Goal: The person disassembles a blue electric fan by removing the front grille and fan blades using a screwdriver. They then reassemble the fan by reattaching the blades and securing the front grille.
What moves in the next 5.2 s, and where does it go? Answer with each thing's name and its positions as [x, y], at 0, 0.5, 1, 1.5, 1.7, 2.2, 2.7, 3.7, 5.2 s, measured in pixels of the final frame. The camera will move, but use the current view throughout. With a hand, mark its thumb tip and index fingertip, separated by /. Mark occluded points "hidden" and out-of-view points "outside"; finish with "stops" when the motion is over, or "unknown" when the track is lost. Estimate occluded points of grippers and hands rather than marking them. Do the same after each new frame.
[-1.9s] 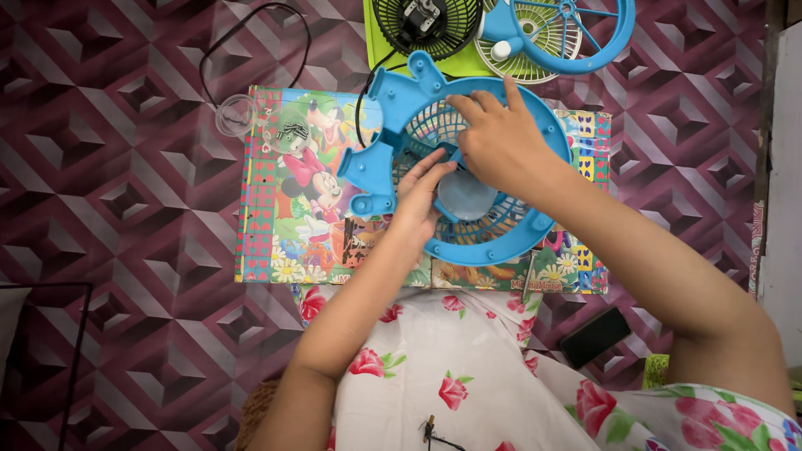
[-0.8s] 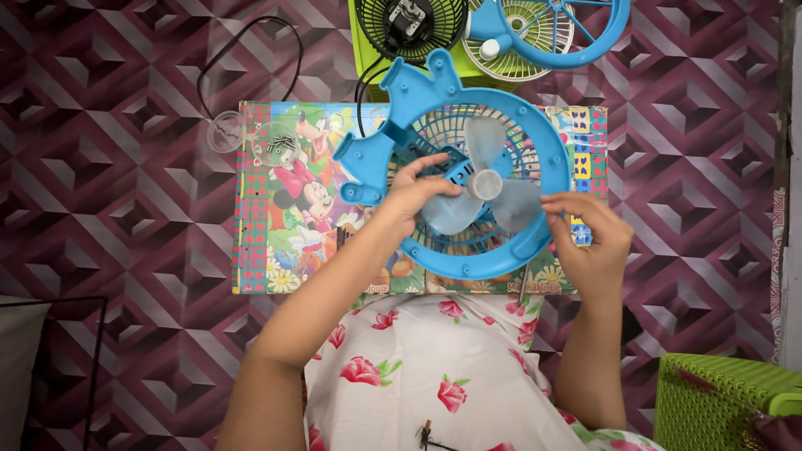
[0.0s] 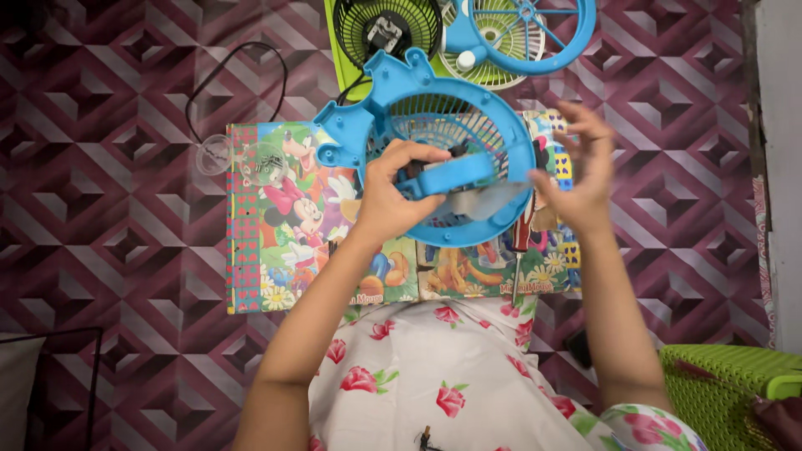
blue fan housing with rear grille: [445, 163] [445, 188] [450, 194] [434, 181] [432, 179] [436, 184] [443, 181] [449, 177] [448, 164]
fan motor in blue mount with translucent blades: [460, 183] [453, 232] [453, 248] [459, 226] [461, 223] [454, 223] [474, 224] [481, 197] [449, 158]
screwdriver with stars-and-stripes handle: [524, 229] hidden hidden hidden hidden hidden hidden hidden [644, 226]
left hand: [441, 195]/[444, 157] [438, 241]/[449, 216] [445, 294]/[424, 206] [430, 242]/[415, 194] [433, 250]/[409, 198] [435, 265]/[405, 210] [427, 189]/[451, 151] [450, 191]/[455, 149] [440, 163]/[411, 135]
right hand: [527, 169]/[570, 120] [480, 238]/[454, 201] [481, 270]/[471, 248] [480, 252]/[479, 234] [478, 245]/[484, 217] [472, 239]/[470, 202] [499, 214]/[490, 191] [503, 150]/[486, 155] [634, 225]/[663, 192]

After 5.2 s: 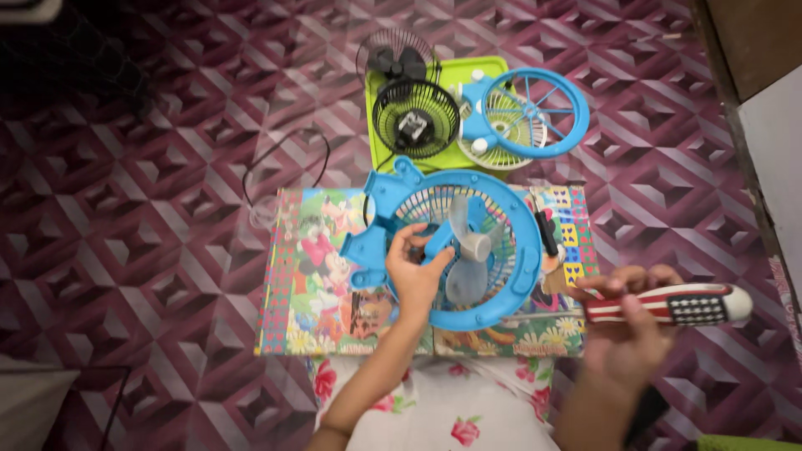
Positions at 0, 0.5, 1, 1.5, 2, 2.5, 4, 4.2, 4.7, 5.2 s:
blue fan housing with rear grille: [456, 249] [445, 248] [445, 248] [445, 248] [445, 248] [445, 248] [433, 233] [429, 236] [430, 233] [437, 239]
fan motor in blue mount with translucent blades: [457, 246] [449, 245] [446, 248] [445, 248] [445, 249] [440, 247] [433, 245] [426, 234] [413, 210] [431, 232]
screwdriver with stars-and-stripes handle: [639, 308] [536, 285] [531, 286] [533, 285] [532, 284] [518, 254] [567, 302] [554, 296] [520, 291] [530, 301]
left hand: [450, 249]/[425, 226] [444, 253]/[418, 230] [440, 257]/[416, 235] [440, 258]/[417, 235] [439, 258]/[417, 238] [433, 256]/[411, 238] [420, 256]/[409, 237] [398, 238]/[382, 224] [393, 225]/[396, 217] [421, 239]/[434, 233]
right hand: [626, 305]/[647, 276] [528, 276]/[560, 276] [526, 279]/[557, 278] [528, 281]/[558, 276] [521, 285]/[550, 275] [507, 263]/[562, 233] [574, 335]/[588, 325] [565, 328]/[572, 316] [534, 313]/[530, 299] [426, 280]/[450, 199]

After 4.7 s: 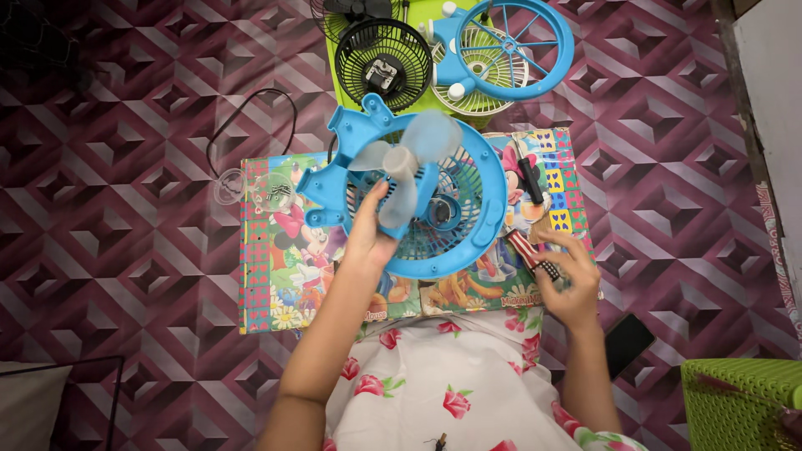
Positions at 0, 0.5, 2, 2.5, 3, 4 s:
fan motor in blue mount with translucent blades: [403, 169] [424, 192] [418, 206] [421, 209] stops
screwdriver with stars-and-stripes handle: [524, 249] [536, 260] hidden hidden hidden hidden
left hand: [382, 187]/[386, 178] [414, 200]/[429, 192] [411, 244]/[392, 170] [405, 214]/[404, 204] [408, 200]/[405, 194] [408, 199]/[411, 193]
right hand: [540, 271]/[535, 256] [422, 246]/[441, 154] [439, 249]/[405, 177] [438, 249]/[406, 182] [439, 250]/[413, 179] [441, 247]/[419, 181]

